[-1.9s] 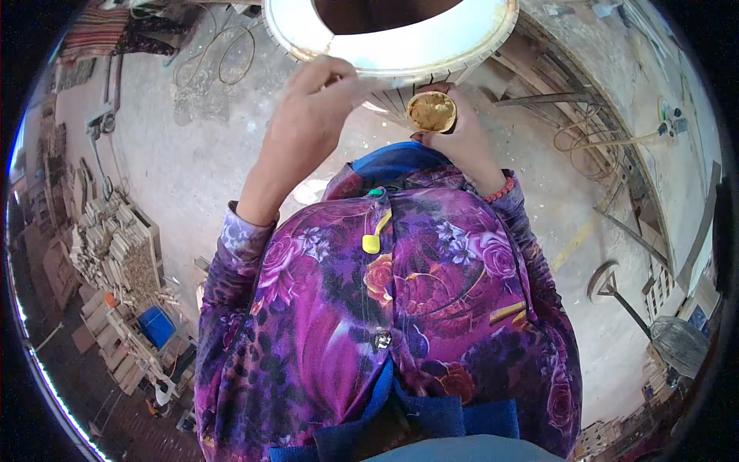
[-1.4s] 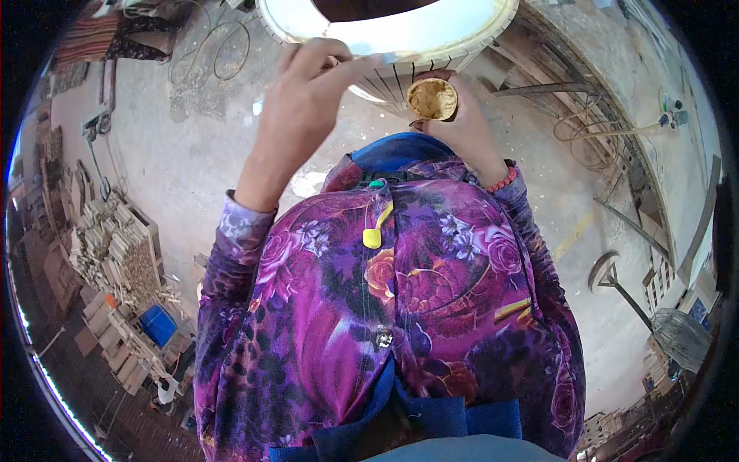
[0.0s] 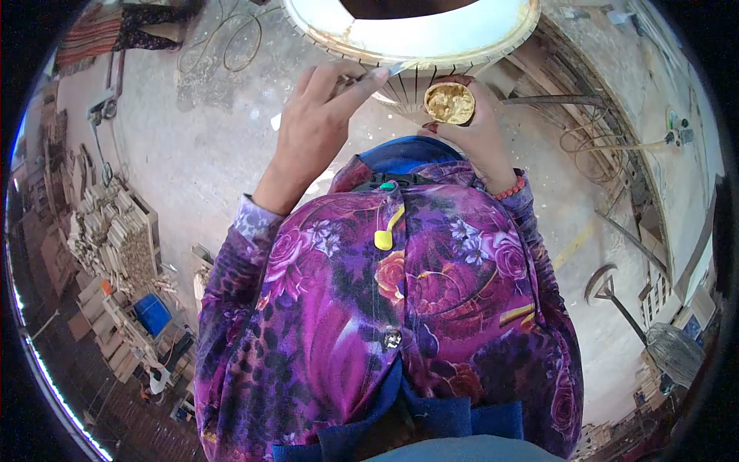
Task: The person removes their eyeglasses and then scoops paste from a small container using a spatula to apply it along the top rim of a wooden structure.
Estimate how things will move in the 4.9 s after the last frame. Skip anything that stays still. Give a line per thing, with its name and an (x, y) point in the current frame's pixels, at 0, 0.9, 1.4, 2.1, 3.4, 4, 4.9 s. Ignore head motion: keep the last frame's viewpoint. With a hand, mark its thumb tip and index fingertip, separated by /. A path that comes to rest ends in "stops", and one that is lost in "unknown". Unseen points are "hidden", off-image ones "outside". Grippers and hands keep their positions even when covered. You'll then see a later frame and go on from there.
small cup of yellow paste: (449, 103) (452, 106) (457, 105) (457, 106) (456, 110) (457, 111) (453, 119)
small metal spatula: (396, 68) (400, 78) (412, 96) (403, 79) (433, 66) (408, 87) (316, 70)
left hand: (341, 95)/(384, 72) (377, 93)/(405, 78) (364, 100)/(392, 86) (355, 92)/(387, 81) (390, 76)/(417, 64) (380, 97)/(413, 85) (307, 95)/(317, 74)
right hand: (430, 122)/(443, 85) (430, 125)/(443, 87) (435, 125)/(447, 89) (438, 127)/(447, 90) (434, 131)/(452, 91) (435, 131)/(451, 90) (436, 141)/(444, 103)

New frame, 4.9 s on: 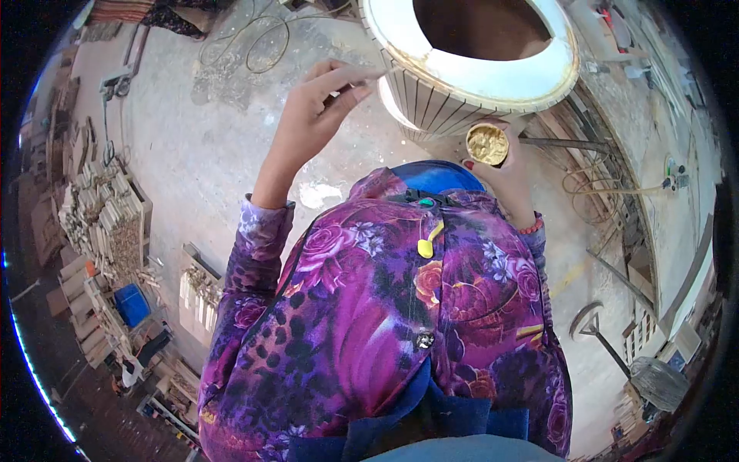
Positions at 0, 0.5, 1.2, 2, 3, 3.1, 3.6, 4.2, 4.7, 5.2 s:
small cup of yellow paste: (487, 144) (443, 125) (485, 118) (464, 137) (508, 148) (508, 148) (510, 154) (515, 160) stops
small metal spatula: (382, 73) (413, 44) (439, 62) (439, 56) (499, 79) (504, 83) (515, 94) (515, 107) (528, 97) (513, 124)
left hand: (369, 95)/(382, 77) (392, 68)/(411, 47) (428, 73)/(431, 81) (419, 79)/(435, 49) (450, 86)/(491, 78) (456, 80)/(495, 78) (469, 74)/(504, 83) (471, 69)/(509, 92) (486, 70)/(525, 91) (477, 84)/(510, 108)
right hand: (469, 162)/(481, 129) (431, 149)/(433, 106) (463, 135)/(478, 99) (446, 160)/(453, 118) (486, 159)/(506, 127) (486, 160)/(508, 128) (487, 162)/(511, 132) (488, 166)/(516, 137) stops

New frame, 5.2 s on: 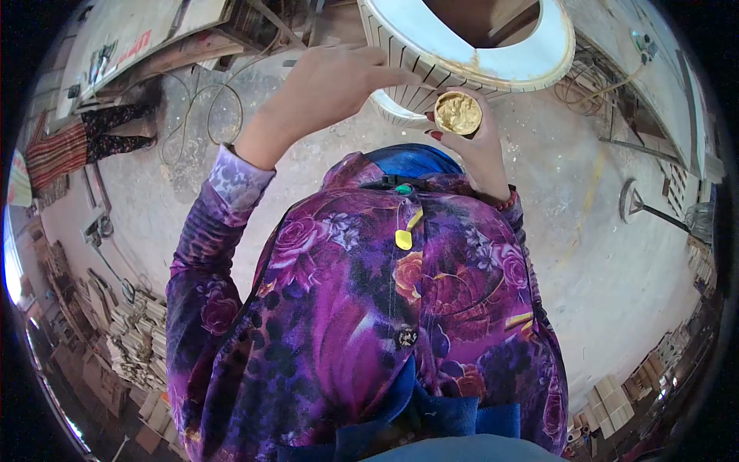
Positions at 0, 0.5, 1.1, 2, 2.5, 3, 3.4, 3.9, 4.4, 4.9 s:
small cup of yellow paste: (457, 113) (457, 114) (581, 107) outside (527, 17) (511, 76) (480, 78) (467, 84) (482, 98) (418, 105)
small metal spatula: (425, 84) (425, 37) outside outside (207, 26) (429, 59) (439, 78) (447, 96) (433, 106) (339, 73)
tapered slatted wooden structure with white rim: (464, 46) (464, 46) (464, 46) (399, 16) (393, 15) (301, 49) stops
left hand: (366, 72)/(413, 71) (376, 52)/(422, 44) outside (260, 6)/outside (228, 37)/(235, 23) (373, 62)/(393, 47) (432, 75)/(456, 65) (418, 94)/(413, 80) (408, 114)/(410, 115) (318, 100)/(328, 75)
right hand: (437, 134)/(446, 94) (436, 136)/(446, 95) (558, 89)/(590, 100) outside unknown

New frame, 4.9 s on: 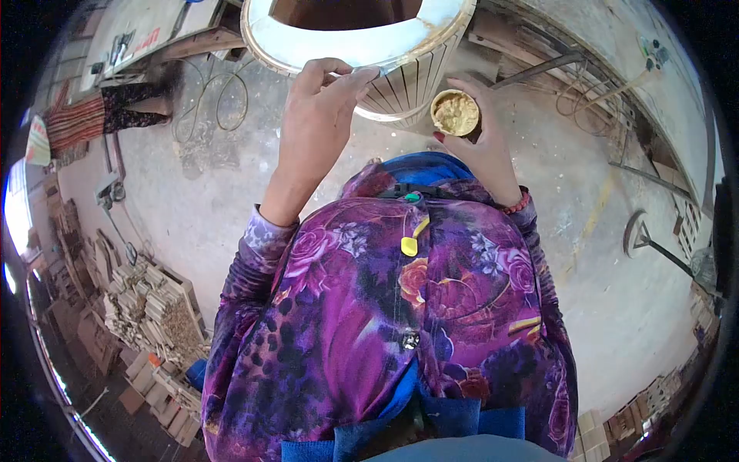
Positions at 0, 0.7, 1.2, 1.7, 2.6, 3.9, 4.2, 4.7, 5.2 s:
small cup of yellow paste: (455, 113) (420, 121) (430, 117) (435, 116) (435, 119) (440, 120) stops
small metal spatula: (383, 69) (385, 72) (408, 77) (425, 83) (410, 85) (401, 78) (393, 69) (404, 73) (389, 70)
left hand: (358, 93)/(372, 69) (362, 92)/(373, 69) (382, 92)/(395, 77) (393, 90)/(407, 76) (374, 99)/(393, 84) (359, 96)/(383, 80) (364, 90)/(386, 72) (368, 90)/(389, 75) (362, 88)/(378, 73)
right hand: (440, 135)/(452, 82) (411, 145)/(439, 63) (416, 142)/(446, 63) (421, 145)/(441, 73) (425, 143)/(446, 66) (430, 144)/(450, 70) stops

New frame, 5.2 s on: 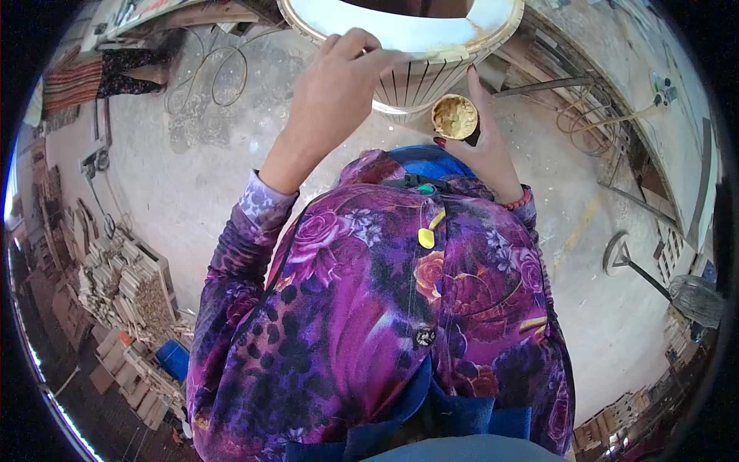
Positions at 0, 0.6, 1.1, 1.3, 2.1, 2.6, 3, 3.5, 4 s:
small metal spatula: (413, 57) (403, 55) (412, 66) (409, 58) (432, 63) (429, 76) (427, 65) (424, 62) (432, 94)
left hand: (382, 70)/(401, 58) (362, 74)/(394, 61) (363, 79)/(394, 67) (365, 79)/(396, 67) (387, 75)/(418, 60) (379, 88)/(415, 75) (387, 80)/(418, 67) (383, 76)/(412, 62) (382, 97)/(411, 84)

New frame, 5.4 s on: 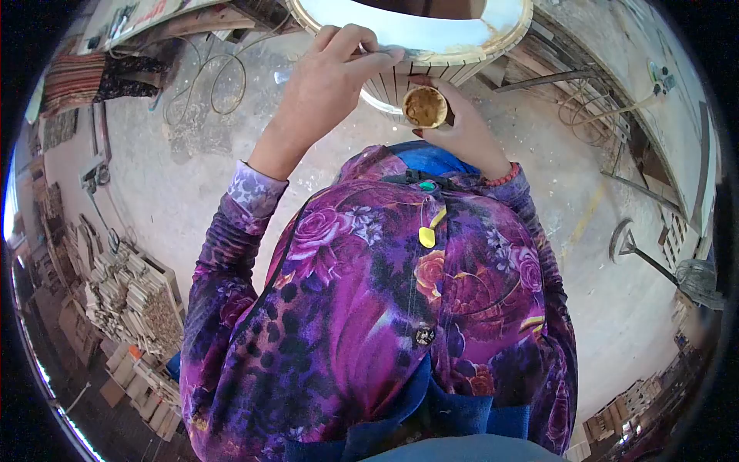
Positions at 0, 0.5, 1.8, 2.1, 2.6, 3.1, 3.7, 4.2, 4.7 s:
small cup of yellow paste: (425, 107) (420, 101) (414, 107) (421, 109) (462, 101) (467, 105) (467, 114) (434, 111) (427, 106)
small metal spatula: (408, 55) (412, 64) (444, 63) (446, 93) (455, 64) (473, 75) (458, 91) (440, 53) (446, 65)
left hand: (361, 68)/(399, 56) (363, 83)/(398, 70) (402, 82)/(429, 69) (404, 100)/(429, 89) (411, 65)/(440, 60) (426, 73)/(460, 71) (420, 85)/(447, 84) (390, 48)/(427, 48) (399, 59)/(432, 63)
right hand: (418, 131)/(424, 82) (408, 128)/(415, 82) (399, 132)/(405, 81) (406, 131)/(414, 89) (440, 116)/(460, 85) (443, 118)/(465, 87) (445, 127)/(466, 94) (414, 125)/(440, 94) (407, 119)/(436, 86)

